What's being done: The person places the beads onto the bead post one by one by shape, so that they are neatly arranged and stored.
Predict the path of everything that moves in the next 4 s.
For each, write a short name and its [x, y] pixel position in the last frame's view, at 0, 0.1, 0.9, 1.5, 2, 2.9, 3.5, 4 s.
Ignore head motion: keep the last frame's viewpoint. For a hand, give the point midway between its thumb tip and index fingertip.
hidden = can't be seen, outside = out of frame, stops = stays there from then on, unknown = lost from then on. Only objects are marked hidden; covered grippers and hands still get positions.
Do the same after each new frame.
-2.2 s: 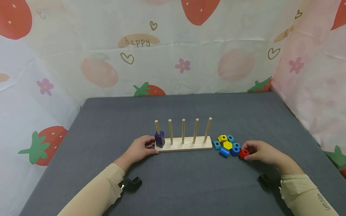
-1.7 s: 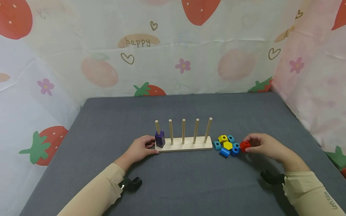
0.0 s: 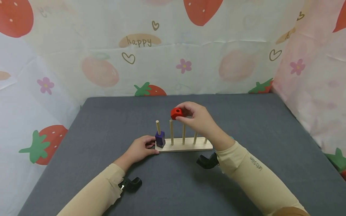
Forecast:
red hexagonal bead: [177, 113] [174, 114] [171, 119] [171, 121] [172, 129] [172, 140] [172, 142] [172, 143]
right hand: [173, 115] [171, 115] [168, 119] [171, 120] [171, 128] [173, 138] [173, 137] [174, 132]

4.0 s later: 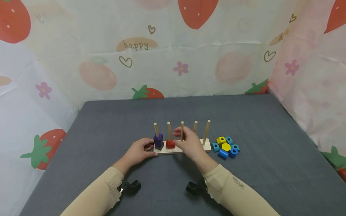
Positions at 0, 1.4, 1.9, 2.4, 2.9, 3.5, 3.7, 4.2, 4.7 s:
yellow hexagonal bead: [226, 147] [226, 147] [226, 147] [226, 147] [226, 146] [226, 146] [227, 143] [227, 133] [217, 120]
right hand: [172, 134] [209, 127] [222, 133] [220, 142] [218, 144] [218, 144] [219, 141] [219, 132] [211, 119]

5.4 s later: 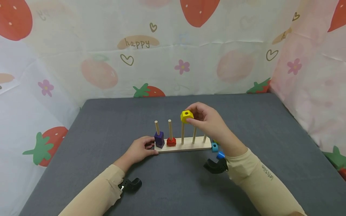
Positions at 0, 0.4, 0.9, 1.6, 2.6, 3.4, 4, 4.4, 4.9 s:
yellow hexagonal bead: [187, 116] [173, 117] [170, 116] [169, 122] [170, 130] [170, 137] stops
right hand: [183, 116] [170, 116] [168, 116] [167, 122] [170, 127] [171, 134] [172, 133] [175, 133] [187, 133]

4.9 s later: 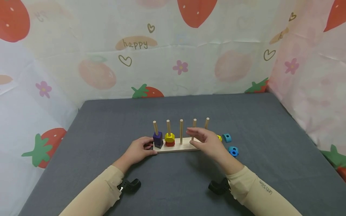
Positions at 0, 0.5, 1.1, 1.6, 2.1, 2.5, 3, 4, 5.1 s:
yellow hexagonal bead: [220, 138] [220, 138] [220, 138] [217, 139] [216, 138] [216, 132] [218, 116] [185, 109] [167, 118]
right hand: [185, 133] [205, 132] [211, 131] [211, 136] [212, 137] [212, 131] [213, 116] [182, 111] [166, 118]

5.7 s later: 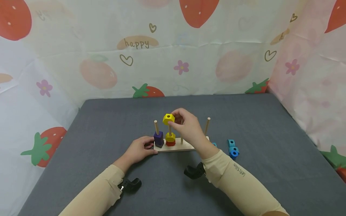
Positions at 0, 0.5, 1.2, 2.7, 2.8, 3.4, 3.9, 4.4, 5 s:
yellow hexagonal bead: [169, 119] [169, 123] [170, 130] stops
right hand: [168, 119] [170, 122] [170, 128] [178, 131] [180, 132] [206, 136] [225, 140] [227, 147] [226, 152]

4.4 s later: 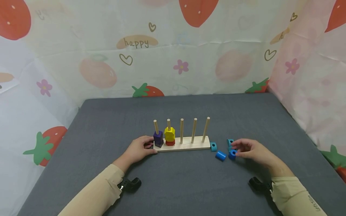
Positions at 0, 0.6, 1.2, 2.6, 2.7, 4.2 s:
blue cylindrical bead: [232, 154] [233, 155] [234, 146] [188, 112] [186, 112] [183, 122]
right hand: [227, 147] [226, 151] [226, 142] [184, 112] [183, 112] [180, 119]

